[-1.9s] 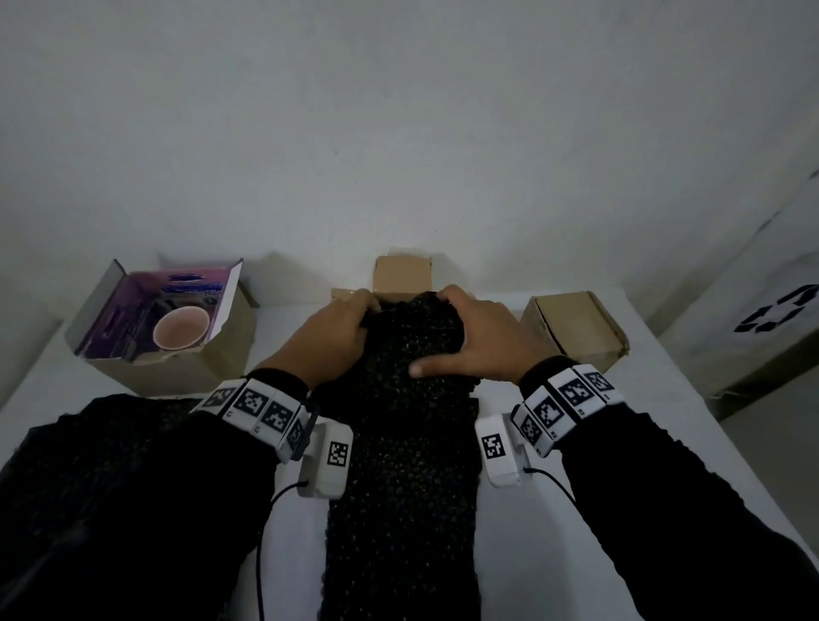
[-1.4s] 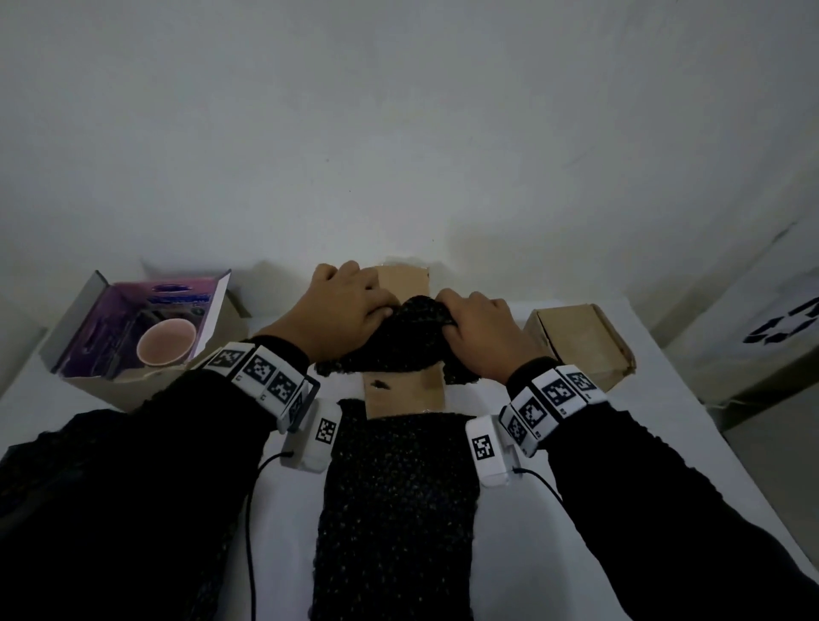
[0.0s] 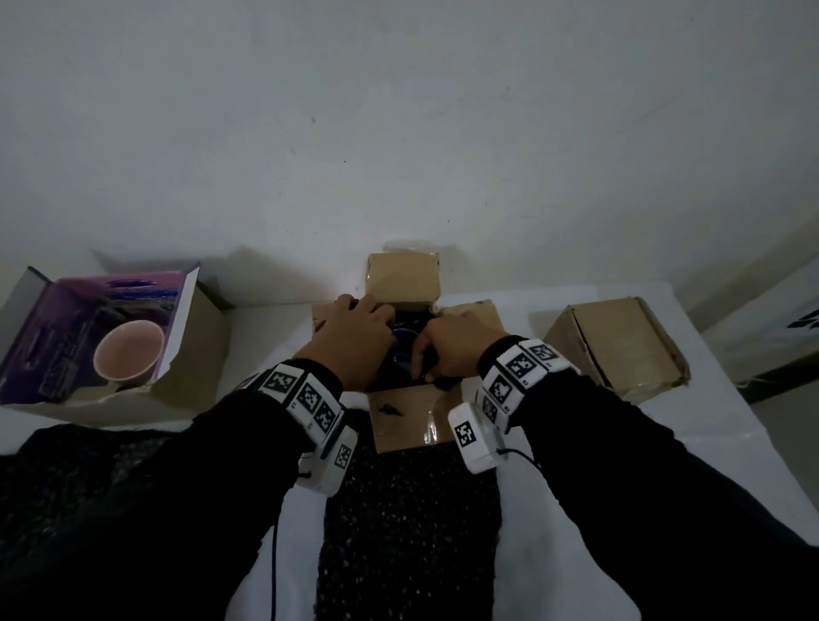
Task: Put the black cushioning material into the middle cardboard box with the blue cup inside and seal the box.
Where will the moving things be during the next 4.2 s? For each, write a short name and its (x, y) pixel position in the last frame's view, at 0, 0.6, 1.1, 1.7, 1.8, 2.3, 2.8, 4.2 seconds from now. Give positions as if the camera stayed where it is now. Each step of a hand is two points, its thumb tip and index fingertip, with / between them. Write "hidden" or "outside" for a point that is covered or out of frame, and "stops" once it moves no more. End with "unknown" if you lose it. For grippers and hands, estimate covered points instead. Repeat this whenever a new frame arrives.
black bubble wrap sheet: (404, 343) (402, 349) (389, 350) (388, 359) (385, 362) (370, 359) (384, 353) (388, 346)
left hand: (385, 364)/(386, 349) (389, 358)/(385, 353) (365, 364)/(382, 325) (381, 396)/(376, 384) (379, 392)/(376, 372) (368, 373)/(344, 342) (357, 367)/(359, 345) (369, 377)/(361, 361)
right hand: (427, 374)/(414, 372) (407, 361)/(430, 371) (403, 375)/(399, 367) (403, 378)/(424, 383) (408, 380)/(424, 379) (386, 379)/(379, 355) (383, 368)/(389, 370) (371, 368)/(389, 364)

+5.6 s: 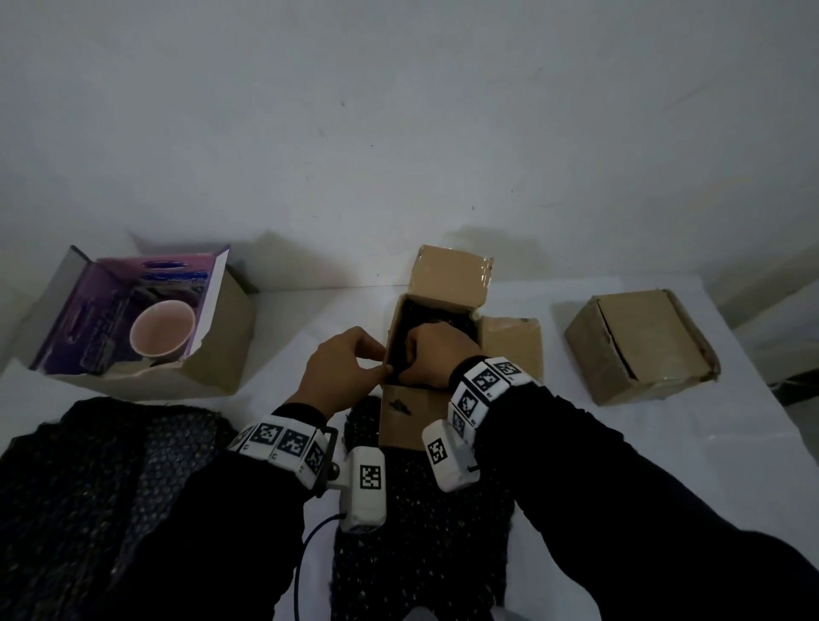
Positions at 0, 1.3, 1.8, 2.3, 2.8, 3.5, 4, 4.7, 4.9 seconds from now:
small brown cardboard box: (433, 361) (444, 362) (446, 366) (453, 433) (452, 449) stops
black bubble wrap sheet: (416, 330) (433, 321) (433, 321) (433, 321) (433, 321) hidden hidden hidden hidden
black bubble wrap sheet: (422, 530) (422, 530) (422, 530) (422, 530) (416, 573) (411, 469) (453, 254) (440, 305) (437, 302)
left hand: (393, 365)/(382, 353) (387, 395)/(399, 388) (384, 390)/(398, 388) (386, 403)/(400, 378) (386, 501)/(342, 443) (395, 411)/(390, 370) (369, 230)/(407, 194) (403, 362)/(405, 347) (402, 368)/(422, 355)
right hand: (394, 375)/(412, 363) (435, 384)/(433, 374) (436, 382)/(434, 376) (458, 410)/(460, 397) (443, 491)/(440, 475) (448, 392)/(448, 357) (526, 226)/(550, 210) (435, 373)/(452, 376) (466, 369)/(466, 330)

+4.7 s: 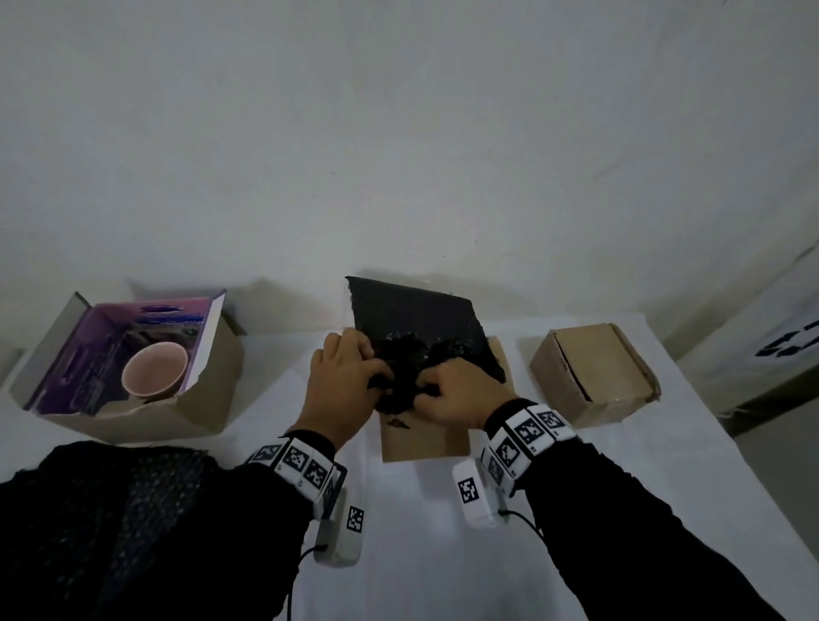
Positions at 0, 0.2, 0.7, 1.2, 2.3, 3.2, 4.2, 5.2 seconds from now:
black bubble wrap sheet: (417, 339) (415, 337) (420, 330) (419, 330) (422, 333) (417, 365) (417, 372) (422, 373)
left hand: (385, 392)/(387, 378) (385, 397)/(403, 385) (399, 400)/(397, 403) (413, 413)/(401, 395) (406, 393)/(391, 411) (407, 369)/(395, 367) (416, 382)/(398, 367) (402, 388)/(377, 394)
right hand: (415, 399)/(430, 403) (442, 396)/(442, 361) (442, 392)/(433, 391) (437, 389)/(437, 381) (426, 351)/(450, 360) (425, 368)/(427, 352) (433, 382)/(446, 366) (425, 407)/(450, 407)

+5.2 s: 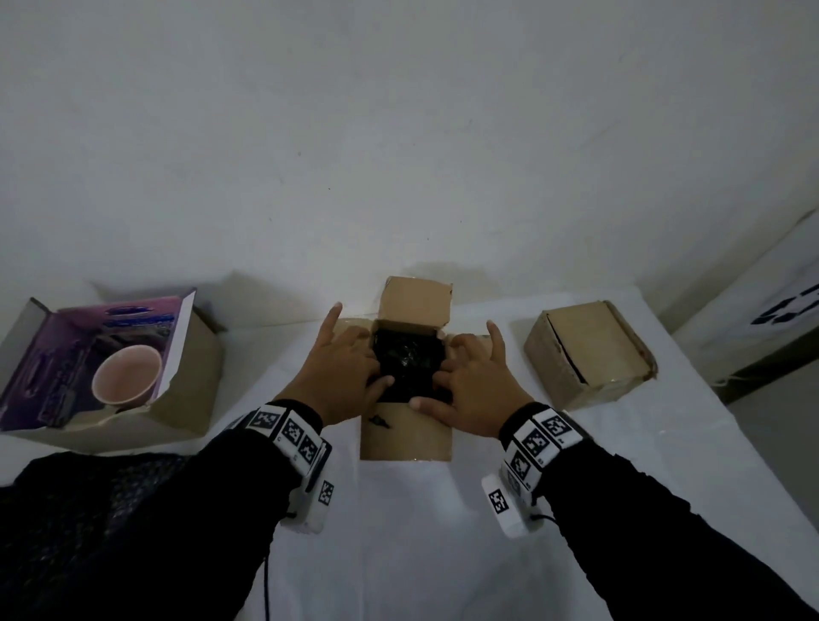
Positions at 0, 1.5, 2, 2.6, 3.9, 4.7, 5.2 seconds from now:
small brown cardboard box: (408, 384) (408, 384) (406, 385) (409, 377) (405, 374) (410, 370) (427, 367)
left hand: (389, 381)/(364, 388) (397, 395)/(379, 375) (353, 391)/(315, 351) (384, 437)/(390, 392) (387, 370)/(371, 366) (376, 368)/(371, 363) (403, 379)/(396, 347)
right hand: (414, 401)/(441, 397) (415, 382)/(432, 375) (469, 368)/(492, 347) (443, 432)/(433, 380) (406, 370)/(398, 368) (402, 407)/(400, 368) (452, 398)/(440, 388)

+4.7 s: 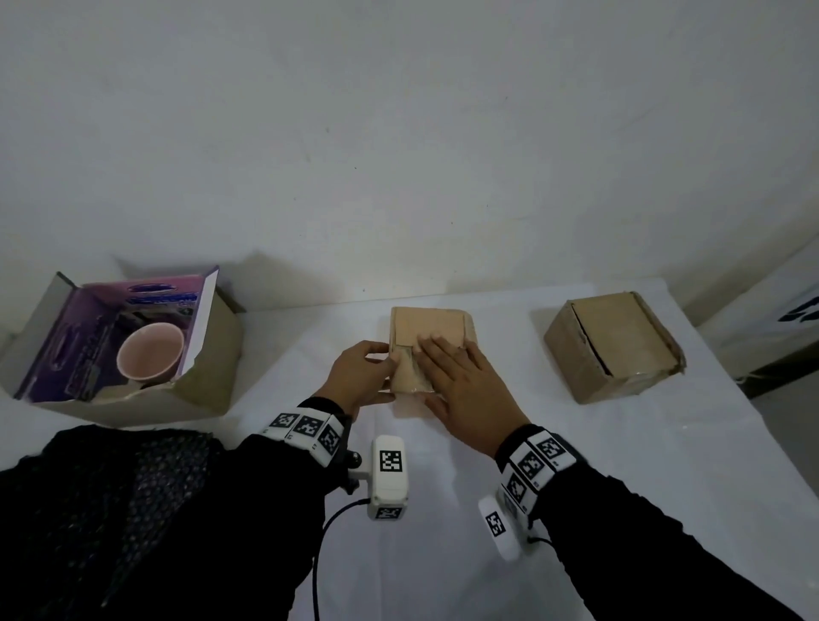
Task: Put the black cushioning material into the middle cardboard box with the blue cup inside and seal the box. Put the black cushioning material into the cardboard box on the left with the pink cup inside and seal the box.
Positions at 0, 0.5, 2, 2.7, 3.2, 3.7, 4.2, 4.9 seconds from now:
small brown cardboard box: (430, 356) (448, 354) (458, 350) stops
black bubble wrap sheet: (109, 510) (109, 510) outside outside outside (63, 455) (81, 340) (115, 308)
left hand: (397, 353)/(391, 348) (425, 365)/(418, 332) (56, 619)/(49, 593) outside outside (113, 582)/(101, 491) (106, 546)/(114, 527) (79, 382)/(66, 372)
right hand: (422, 393)/(420, 354) (473, 385)/(461, 375) (193, 544)/(187, 530) (70, 517)/(77, 499) (54, 499)/(53, 480) (175, 414)/(121, 386) (132, 317)/(133, 302) (124, 339)/(185, 330)

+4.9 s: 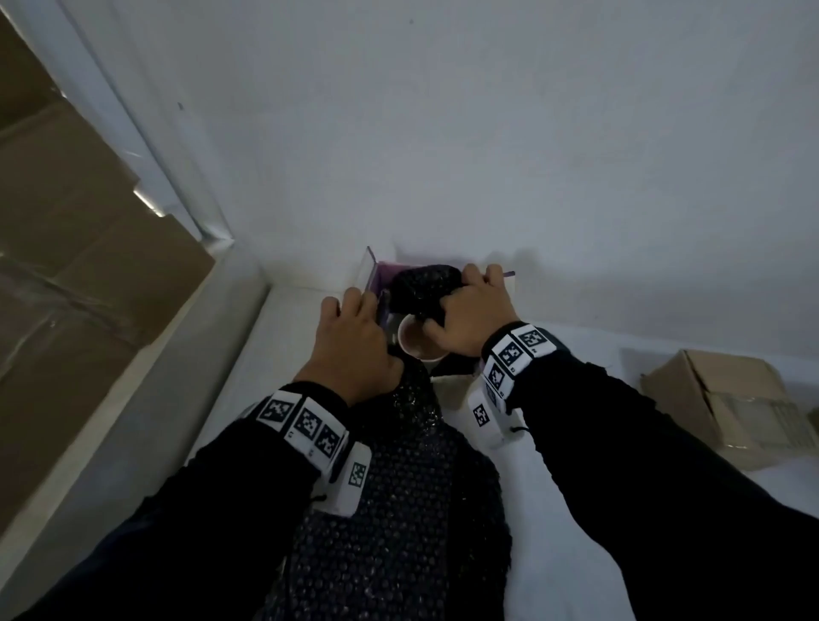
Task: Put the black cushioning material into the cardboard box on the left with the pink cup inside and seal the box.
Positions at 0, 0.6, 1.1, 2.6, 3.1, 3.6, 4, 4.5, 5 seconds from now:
black bubble wrap sheet: (425, 292) (412, 317) (433, 312) (410, 333) stops
black bubble wrap sheet: (390, 506) (390, 506) (390, 506) (390, 506) (370, 493) (390, 428) (412, 388) (425, 404) (423, 374)
left hand: (397, 355)/(370, 340) (387, 292)/(382, 286) (415, 341)/(397, 319) (354, 413)/(371, 392) (366, 548)/(315, 452) (353, 466)/(370, 453) (388, 509)/(385, 441) (375, 426)/(384, 406) (373, 386)/(359, 385)
right hand: (425, 322)/(457, 322) (452, 309)/(449, 306) (462, 320)/(465, 330) (383, 469)/(387, 435) (364, 458)/(385, 460) (424, 424)/(416, 363) (442, 389)/(435, 363) (409, 433)/(416, 353) (464, 365)/(447, 367)

